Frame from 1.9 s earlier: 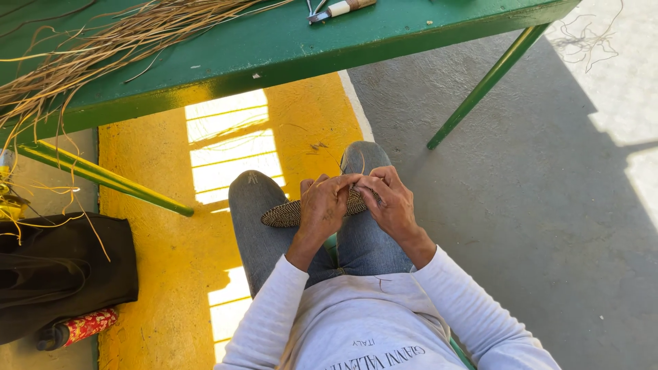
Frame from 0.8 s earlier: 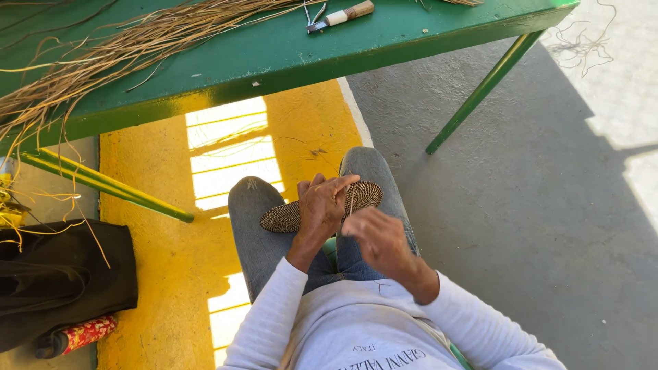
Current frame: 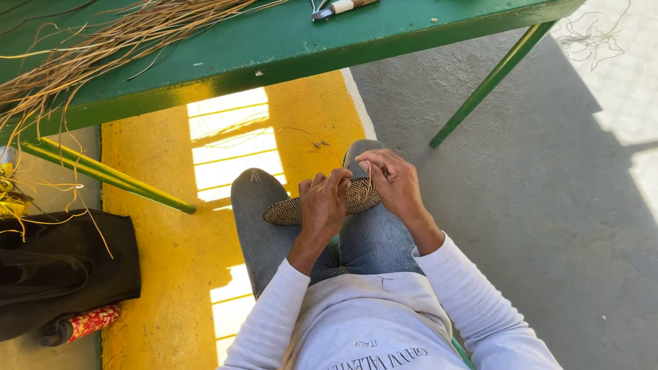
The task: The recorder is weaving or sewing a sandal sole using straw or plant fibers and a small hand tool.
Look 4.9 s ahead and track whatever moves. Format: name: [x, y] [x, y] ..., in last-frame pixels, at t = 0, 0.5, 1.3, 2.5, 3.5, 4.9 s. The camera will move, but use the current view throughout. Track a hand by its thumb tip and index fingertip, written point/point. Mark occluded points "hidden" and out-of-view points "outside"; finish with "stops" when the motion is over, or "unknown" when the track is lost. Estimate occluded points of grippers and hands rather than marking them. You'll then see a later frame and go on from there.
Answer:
thin straw stitching strand: [369, 175] [371, 177] [377, 182] [385, 185] [373, 166] hidden
left hand: [349, 182]/[349, 175] [349, 186]/[348, 176] [349, 193]/[349, 183] [355, 200]/[351, 193] [350, 181]/[352, 177] [347, 176]/[356, 168]
right hand: [364, 162]/[361, 155] [362, 168]/[360, 166] [358, 175]/[357, 175] [364, 182]/[362, 190] [363, 191]/[363, 180] [358, 196]/[363, 186]

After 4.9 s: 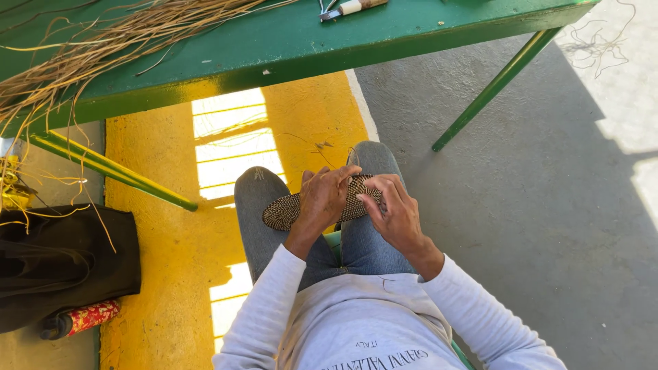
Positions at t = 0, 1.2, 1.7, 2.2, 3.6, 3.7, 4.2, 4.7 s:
oval woven straw sole: [323, 203] [322, 206] [321, 208] [321, 210] [321, 224] [321, 223] [322, 212] [318, 206]
thin straw stitching strand: hidden [365, 176] [369, 180] [368, 181] [379, 216] [380, 214] [370, 186] [367, 190]
left hand: [350, 176]/[359, 168] [345, 188]/[348, 180] [344, 190]/[344, 179] [347, 195]/[346, 189] [347, 228]/[337, 220] [348, 224]/[337, 220] [346, 202]/[345, 191] [343, 183]/[340, 180]
right hand: [361, 196]/[366, 186] [362, 168]/[361, 162] [358, 172]/[356, 174] [359, 176]/[357, 186] [378, 213]/[370, 205] [379, 212]/[372, 205] [370, 197]/[367, 189] [354, 188]/[356, 180]

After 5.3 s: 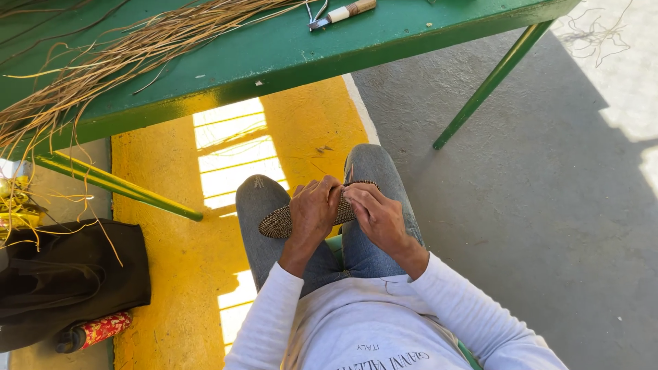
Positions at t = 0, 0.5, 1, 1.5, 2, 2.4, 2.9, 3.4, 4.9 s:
blue-handled awl: hidden [385, 238] hidden hidden hidden hidden hidden [393, 218] [374, 236]
thin straw stitching strand: [359, 200] [354, 205] [360, 183] [359, 179] [360, 181] [360, 185] [362, 189] [378, 176] [368, 177]
left hand: [340, 188]/[336, 187] [343, 188]/[337, 189] [337, 199]/[339, 190] [336, 199]/[337, 184] [336, 201]/[336, 186] [339, 202]/[337, 197] [340, 203]/[338, 198] [348, 198]/[341, 195] [350, 199]/[343, 193]
right hand: [351, 201]/[348, 192] [363, 229]/[362, 221] [353, 175]/[351, 170] [356, 174]/[353, 170] [354, 177]/[351, 173] [352, 180]/[350, 177] [352, 182]/[350, 182] [371, 179]/[374, 164] [370, 220]/[359, 203]

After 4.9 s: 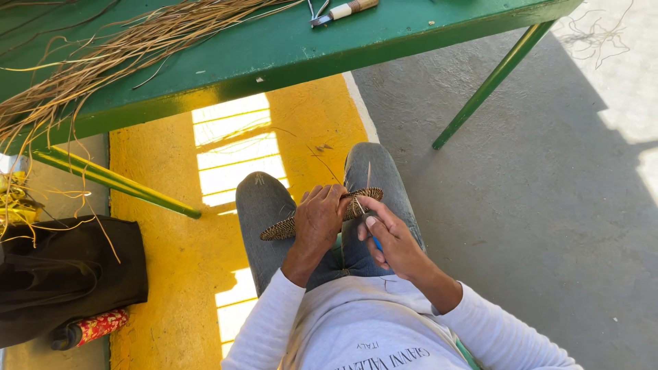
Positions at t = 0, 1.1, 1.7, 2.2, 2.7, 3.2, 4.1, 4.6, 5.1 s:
blue-handled awl: [373, 234] hidden [404, 165] [379, 182] [378, 184] [373, 189] [369, 191] [372, 190] [380, 189]
thin straw stitching strand: [368, 176] [376, 171] [369, 179] [354, 186] [365, 187] [362, 188] [357, 190] [356, 188] [353, 183]
left hand: [349, 198]/[343, 191] [347, 200]/[343, 196] [348, 200]/[345, 195] [347, 206]/[344, 202] [348, 208]/[345, 203] [350, 210]/[347, 203] [353, 209]/[348, 204] [353, 209]/[348, 204] [348, 202]/[347, 194]
right hand: [370, 218]/[359, 201] [356, 210]/[357, 199] [375, 151]/[385, 132] [355, 180]/[355, 178] [355, 186]/[354, 184] [351, 194]/[357, 197] [351, 199]/[360, 201] [352, 198]/[355, 202] [361, 187]/[358, 183]

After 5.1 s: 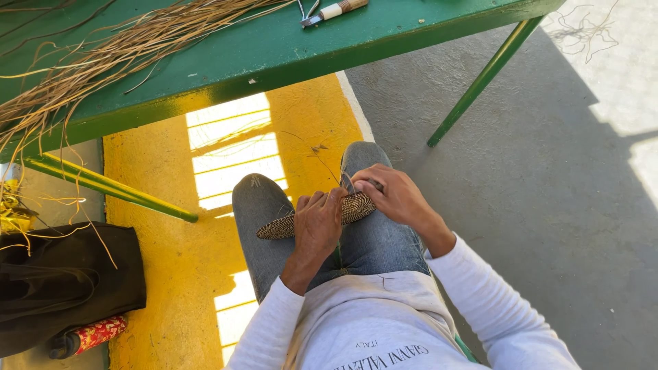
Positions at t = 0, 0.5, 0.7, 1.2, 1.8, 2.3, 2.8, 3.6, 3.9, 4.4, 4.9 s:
blue-handled awl: [375, 186] [377, 189] [362, 166] [369, 197] [376, 206] [398, 224] [372, 188] [370, 186] [367, 184] [363, 186] [374, 193]
thin straw stitching strand: [349, 181] [353, 175] [342, 172] hidden hidden [361, 204] [348, 185] [360, 191] [352, 182] [342, 187] [330, 180]
left hand: [344, 200]/[343, 192] [346, 200]/[345, 192] [342, 200]/[346, 180] [338, 187]/[347, 180] [339, 187]/[347, 180] [342, 197]/[347, 185] [337, 203]/[340, 189] [338, 206]/[338, 199] [339, 201]/[337, 193] [335, 201]/[337, 195] [331, 204]/[346, 185]
right hand: [356, 185]/[353, 181] [358, 184]/[360, 185] [345, 166]/[349, 167] [350, 193]/[353, 188] [357, 198]/[356, 190] [374, 209]/[375, 205] [351, 181]/[347, 175] [346, 188]/[347, 193] [351, 187]/[348, 177] [347, 190]/[347, 182] [361, 187]/[357, 182]

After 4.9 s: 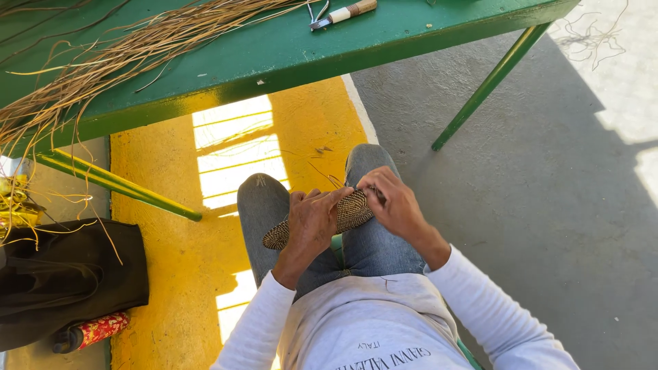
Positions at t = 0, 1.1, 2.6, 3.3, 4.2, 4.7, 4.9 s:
blue-handled awl: [378, 195] [388, 180] [379, 195] [361, 176] [375, 216] [375, 230] [391, 214]
thin straw stitching strand: [335, 182] hidden [351, 188] [339, 182] hidden hidden hidden
left hand: [336, 206]/[351, 188] [338, 208]/[348, 191] [338, 201]/[339, 197] [336, 209]/[345, 189] [336, 197]/[346, 184] [340, 208]/[348, 191] [337, 201]/[342, 190]
right hand: [366, 190]/[362, 185] [363, 173]/[365, 160] [362, 190]/[355, 179] [343, 187]/[342, 181] [355, 211]/[355, 194] [358, 222]/[358, 214] [370, 207]/[365, 199]

